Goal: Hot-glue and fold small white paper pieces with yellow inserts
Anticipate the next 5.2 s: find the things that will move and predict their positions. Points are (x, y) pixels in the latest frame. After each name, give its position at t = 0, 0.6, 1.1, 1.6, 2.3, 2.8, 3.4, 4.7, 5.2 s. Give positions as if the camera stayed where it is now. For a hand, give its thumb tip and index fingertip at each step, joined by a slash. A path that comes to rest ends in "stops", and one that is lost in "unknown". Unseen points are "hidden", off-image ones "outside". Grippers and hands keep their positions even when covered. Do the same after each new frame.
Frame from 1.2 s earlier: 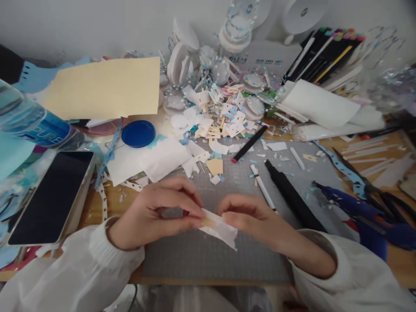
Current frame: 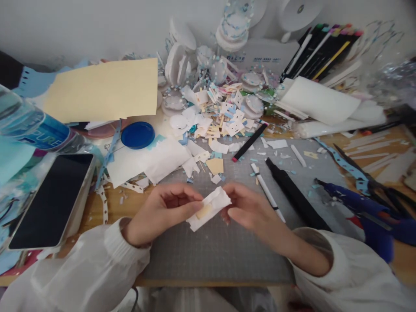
small folded white paper with yellow insert: (209, 209) (212, 211) (212, 205) (214, 204) (214, 211) (214, 217) (214, 209) (206, 232) (207, 228)
left hand: (205, 205)/(205, 205) (211, 214)/(212, 210) (209, 208)/(210, 201) (211, 208)/(211, 199) (208, 210)/(209, 199) (206, 214)/(208, 204) (207, 206)/(211, 204) (206, 224)/(199, 230) (207, 221)/(199, 228)
right hand: (222, 209)/(220, 204) (220, 202)/(221, 203) (215, 204)/(216, 203) (218, 200)/(218, 199) (218, 209)/(217, 199) (219, 213)/(218, 203) (219, 209)/(220, 198) (230, 221)/(234, 221) (222, 230)/(222, 205)

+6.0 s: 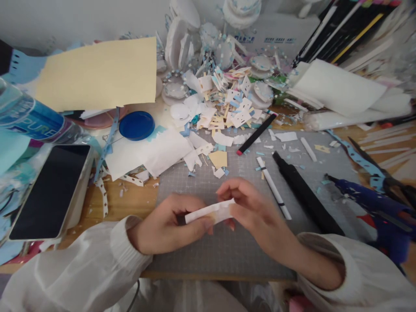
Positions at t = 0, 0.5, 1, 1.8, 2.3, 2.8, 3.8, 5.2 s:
small folded white paper with yellow insert: (211, 212) (212, 211) (210, 213) (211, 217) (213, 208) (212, 209) (205, 208) (207, 204)
left hand: (214, 221)/(211, 236) (213, 209)/(206, 230) (211, 211)/(205, 231) (212, 216)/(210, 232) (206, 211)/(207, 226) (212, 217)/(205, 231) (218, 209)/(208, 222) (211, 197)/(208, 218)
right hand: (223, 205)/(222, 200) (221, 206)/(223, 209) (218, 213)/(218, 219) (221, 227)/(210, 218) (228, 219)/(221, 203) (225, 205)/(228, 204) (222, 216)/(225, 220) (229, 223)/(213, 217)

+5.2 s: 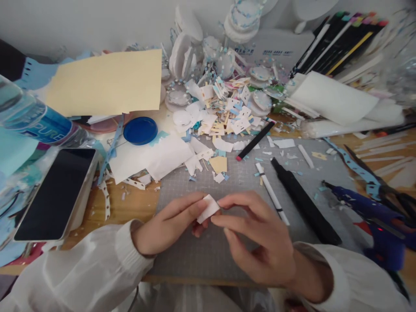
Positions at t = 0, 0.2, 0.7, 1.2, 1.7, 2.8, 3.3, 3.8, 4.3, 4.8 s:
small folded white paper with yellow insert: (208, 208) (211, 212) (212, 212) (218, 214) (217, 224) (195, 220) (196, 263) stops
left hand: (212, 201)/(209, 222) (213, 207)/(209, 230) (213, 212)/(209, 230) (213, 210)/(207, 235) (214, 223)/(216, 226) (203, 211)/(197, 213) unknown
right hand: (229, 228)/(213, 221) (227, 218)/(223, 212) (223, 211)/(225, 212) (227, 211)/(224, 217) (216, 229)/(239, 247) (286, 266)/(258, 249) unknown

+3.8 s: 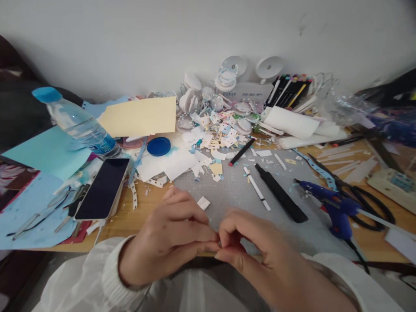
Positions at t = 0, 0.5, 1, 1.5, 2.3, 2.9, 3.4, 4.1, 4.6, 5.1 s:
small folded white paper with yellow insert: (203, 204) (203, 204) (203, 204) (203, 204) (203, 204) (203, 204) (204, 200) (214, 237) (229, 220) (240, 188)
left hand: (218, 246)/(219, 245) (223, 256)/(223, 255) (221, 253)/(221, 254) (205, 214)/(213, 213) (217, 223)/(205, 257) (220, 240)/(202, 273) (207, 215)/(208, 208) (209, 226)/(218, 225) (205, 225)/(209, 204) (236, 212)/(242, 185)
right hand: (216, 249)/(227, 255) (219, 253)/(230, 258) (230, 268)/(241, 271) (250, 219)/(247, 233) (225, 227)/(217, 223) (220, 238)/(219, 246) (250, 231)/(249, 242) (234, 237)/(231, 224) (242, 216)/(240, 214) (241, 207)/(243, 187)

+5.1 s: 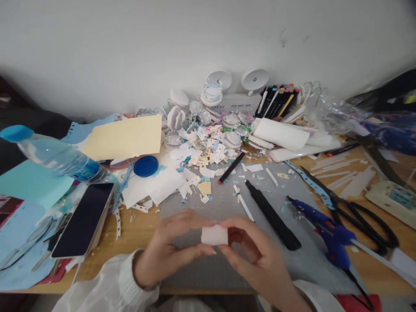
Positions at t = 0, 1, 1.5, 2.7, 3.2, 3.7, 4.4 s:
small folded white paper with yellow insert: (214, 235) (216, 242) (227, 212) hidden (228, 209) stops
white paper sheet with torn edge: (165, 186) (165, 186) (166, 179) (121, 171) (150, 175) (164, 190) (187, 218)
small yellow paper piece: (205, 188) (205, 188) (205, 188) (205, 185) (210, 187) (216, 186) (214, 174)
left hand: (214, 257)/(219, 227) (169, 188)/(179, 179) (175, 173)/(175, 174) (111, 174)/(117, 163) (143, 176)/(148, 163) (154, 182)/(161, 173) (179, 208)/(187, 208)
right hand: (222, 247)/(221, 228) (224, 252)/(220, 242) (234, 221)/(230, 212) (207, 188)/(202, 192) (216, 183)/(214, 180) (216, 190)/(210, 181) (221, 181)/(214, 182)

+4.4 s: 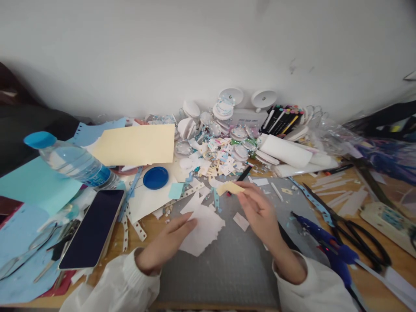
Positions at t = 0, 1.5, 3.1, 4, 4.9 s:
white paper sheet with torn edge: (202, 230) (210, 241) stops
small yellow paper piece: (230, 188) (224, 247) (209, 242) stops
left hand: (197, 220)/(202, 220) outside (156, 242)/(169, 251) (111, 214)/(96, 244) (218, 257)/(228, 252)
right hand: (238, 196)/(230, 195) (232, 249)/(230, 261) (219, 246)/(217, 244) (272, 225)/(276, 252) (216, 253)/(220, 252)

